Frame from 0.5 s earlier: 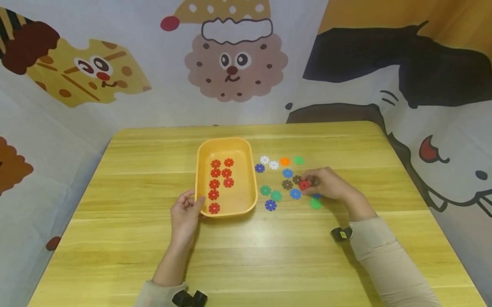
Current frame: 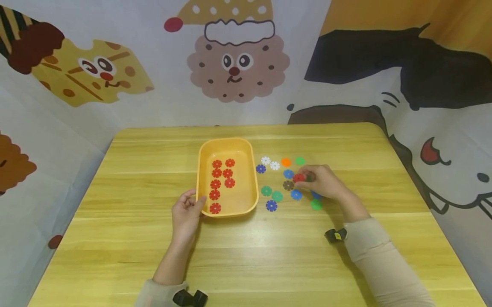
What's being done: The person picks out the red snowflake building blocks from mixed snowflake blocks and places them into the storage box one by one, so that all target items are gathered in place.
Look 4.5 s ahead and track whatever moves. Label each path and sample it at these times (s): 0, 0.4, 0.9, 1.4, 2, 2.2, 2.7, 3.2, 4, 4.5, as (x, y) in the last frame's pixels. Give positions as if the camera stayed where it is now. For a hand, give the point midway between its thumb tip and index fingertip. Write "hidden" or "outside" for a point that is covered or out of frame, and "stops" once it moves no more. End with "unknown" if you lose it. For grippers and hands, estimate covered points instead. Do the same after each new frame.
red snowflake block: (299, 178) (285, 177) (272, 173) (253, 170) (238, 175) (233, 178) (232, 187) (232, 192) stops
right hand: (297, 182) (283, 180) (270, 175) (251, 173) (236, 178) (231, 180) (231, 193) (228, 184) (253, 167) (269, 165)

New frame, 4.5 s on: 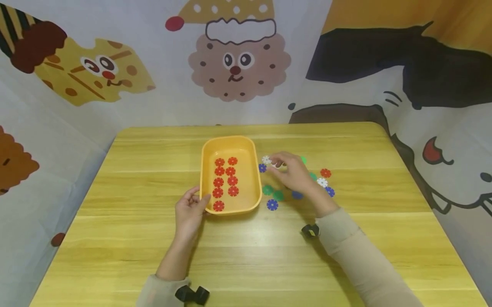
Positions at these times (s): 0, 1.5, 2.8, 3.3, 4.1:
right hand: (270, 164) (306, 163) (327, 168) (330, 171) (323, 170)

